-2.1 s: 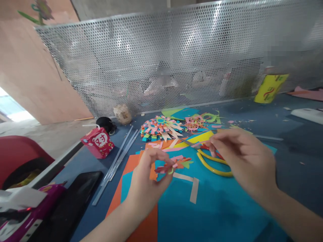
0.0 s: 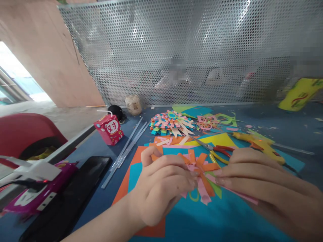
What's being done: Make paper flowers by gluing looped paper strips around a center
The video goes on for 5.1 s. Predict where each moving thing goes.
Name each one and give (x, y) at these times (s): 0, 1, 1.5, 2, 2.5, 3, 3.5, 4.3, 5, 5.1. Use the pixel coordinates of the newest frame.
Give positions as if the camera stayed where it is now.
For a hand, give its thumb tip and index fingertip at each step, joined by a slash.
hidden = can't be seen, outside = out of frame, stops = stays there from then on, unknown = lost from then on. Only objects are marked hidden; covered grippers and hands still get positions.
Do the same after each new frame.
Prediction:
pink and orange paper flower with green center: (196, 172) (198, 173) (192, 168) (198, 175) (197, 176) (198, 176) (196, 171) (199, 169) (196, 164) (195, 165)
pink paper strip: (230, 189) (231, 185) (215, 168) (208, 151) (209, 154) (208, 155) (205, 149) (202, 145) stops
left hand: (185, 178)/(192, 192) (186, 174)/(194, 179) (193, 169)/(183, 156) (200, 169)/(185, 153) (200, 169)/(187, 157) (200, 168)/(190, 164) (200, 165)/(188, 158) (192, 158)/(189, 157) (189, 162)/(183, 161) (189, 161)/(183, 160)
right hand: (236, 193)/(222, 188) (229, 182)/(219, 183) (223, 173)/(217, 169) (210, 158)/(208, 154) (208, 157)/(207, 155) (210, 153)/(208, 151) (200, 167)/(199, 162) (202, 164)/(201, 162) (210, 162)/(207, 157) (212, 161)/(210, 154)

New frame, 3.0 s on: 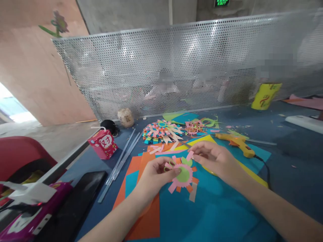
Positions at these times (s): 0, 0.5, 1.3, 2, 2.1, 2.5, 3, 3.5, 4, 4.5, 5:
pink and orange paper flower with green center: (183, 175) (182, 172) (184, 170) (181, 166) (181, 166) (178, 162) (181, 166) (182, 169) (182, 168) (181, 165) (183, 168)
pink paper strip: (190, 156) (188, 152) (185, 149) (186, 150) (186, 149) (195, 167) (205, 182) (207, 183) (207, 182) (205, 177) (207, 184)
left hand: (184, 168)/(178, 167) (183, 165)/(175, 162) (176, 161)/(176, 161) (175, 164)/(171, 164) (175, 163)/(171, 163) (173, 168)/(174, 164) (173, 177)/(179, 181) (175, 180)/(183, 182) (176, 179)/(182, 180) (173, 177)/(181, 178) (178, 178)/(182, 182)
right hand: (190, 154)/(190, 153) (185, 167)/(185, 164) (187, 165)/(187, 164) (192, 162)/(190, 158) (193, 161)/(191, 156) (196, 167)/(192, 157) (201, 177)/(192, 169) (201, 178)/(191, 173) (202, 176)/(189, 171) (200, 161)/(191, 152) (224, 140)/(237, 145)

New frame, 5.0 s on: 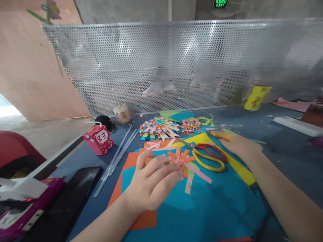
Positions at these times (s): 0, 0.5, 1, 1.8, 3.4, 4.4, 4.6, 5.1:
pink and orange paper flower with green center: (180, 161) (171, 152) (166, 147) (166, 147) (168, 146) (169, 154) (170, 156) (173, 161)
pink paper strip: (203, 176) (191, 164) (185, 157) (181, 156) (177, 154) (169, 138) (170, 137) (178, 145)
yellow hot glue gun: (226, 137) (216, 123) (217, 131) (215, 130) (212, 132) (231, 136) (241, 144) (241, 144)
left hand: (175, 171)/(179, 175) (169, 163)/(172, 163) (163, 156)/(166, 155) (160, 154)/(166, 151) (158, 150)/(163, 147) (167, 150)/(153, 141) (165, 151)/(153, 142) (170, 157)/(158, 144)
right hand: (219, 137)/(230, 142) (212, 137)/(222, 128) (213, 141)/(226, 138) (214, 141)/(221, 133) (212, 142)/(214, 133) (229, 130)/(239, 134) (219, 129)/(215, 127) (188, 154)/(182, 150)

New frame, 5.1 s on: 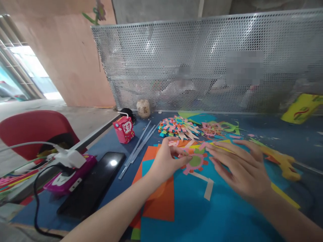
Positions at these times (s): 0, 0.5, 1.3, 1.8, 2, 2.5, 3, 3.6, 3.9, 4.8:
pink and orange paper flower with green center: (195, 161) (196, 156) (199, 154) (200, 154) (199, 155) (199, 155) (199, 161) (207, 172) (207, 175) (205, 175)
pink paper strip: (203, 146) (207, 151) (206, 158) (206, 159) (206, 159) (207, 159) (210, 160) stops
left hand: (193, 157)/(180, 142) (190, 157)/(192, 144) (193, 159)/(196, 155) (192, 159)/(199, 148) (192, 159)/(200, 150) (192, 159)/(198, 149) (194, 162)/(196, 145) (205, 166)/(191, 151) (207, 169)/(193, 154) (206, 170)/(192, 154)
right hand: (213, 157)/(209, 152) (217, 157)/(216, 147) (214, 162)/(210, 157) (215, 162)/(210, 155) (215, 164)/(210, 157) (216, 163)/(212, 154) (216, 161)/(211, 155) (214, 154)/(213, 142) (213, 157)/(211, 146) (215, 152)/(212, 147)

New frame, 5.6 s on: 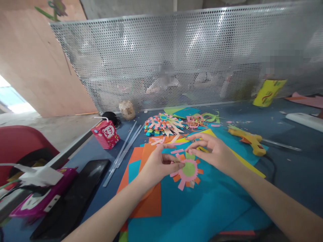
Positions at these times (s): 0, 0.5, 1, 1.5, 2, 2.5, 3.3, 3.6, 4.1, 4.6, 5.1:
pink and orange paper flower with green center: (189, 170) (187, 171) (186, 168) (185, 165) (185, 165) (171, 145) (181, 152) (181, 153) (162, 135) (169, 146) (163, 151)
left hand: (188, 164)/(175, 150) (186, 166)/(175, 151) (183, 165)/(175, 149) (182, 163)/(175, 148) (181, 163)/(175, 148) (168, 143)/(158, 137) (178, 171)/(184, 174) (178, 173)/(186, 175) (158, 136)/(149, 130) (165, 141)/(158, 138) (160, 146)/(158, 139)
right hand: (189, 150)/(188, 140) (190, 150)/(187, 142) (191, 152)/(187, 143) (191, 150)/(188, 140) (191, 151)/(189, 142) (192, 148)/(190, 139) (189, 158)/(194, 166) (189, 160)/(189, 164) (189, 153)/(187, 152) (183, 156)/(175, 147) (181, 154)/(174, 147)

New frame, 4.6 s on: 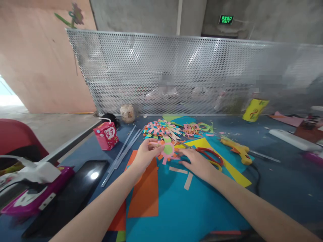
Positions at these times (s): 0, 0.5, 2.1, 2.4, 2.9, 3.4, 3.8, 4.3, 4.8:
pink and orange paper flower with green center: (169, 150) (163, 155) (160, 147) stops
pink paper strip: (176, 157) (176, 157) (152, 135) (162, 142) (174, 153) (172, 152) (171, 151) (171, 149) (170, 148)
yellow hot glue gun: (238, 149) (238, 149) hidden (214, 126) (199, 135) (199, 136) (200, 135) (199, 136) (198, 136)
left hand: (165, 145)/(158, 142) (160, 150)/(158, 143) (153, 137)/(154, 139) (162, 143)/(163, 147) (173, 156)/(174, 159) (171, 153)/(173, 156) stops

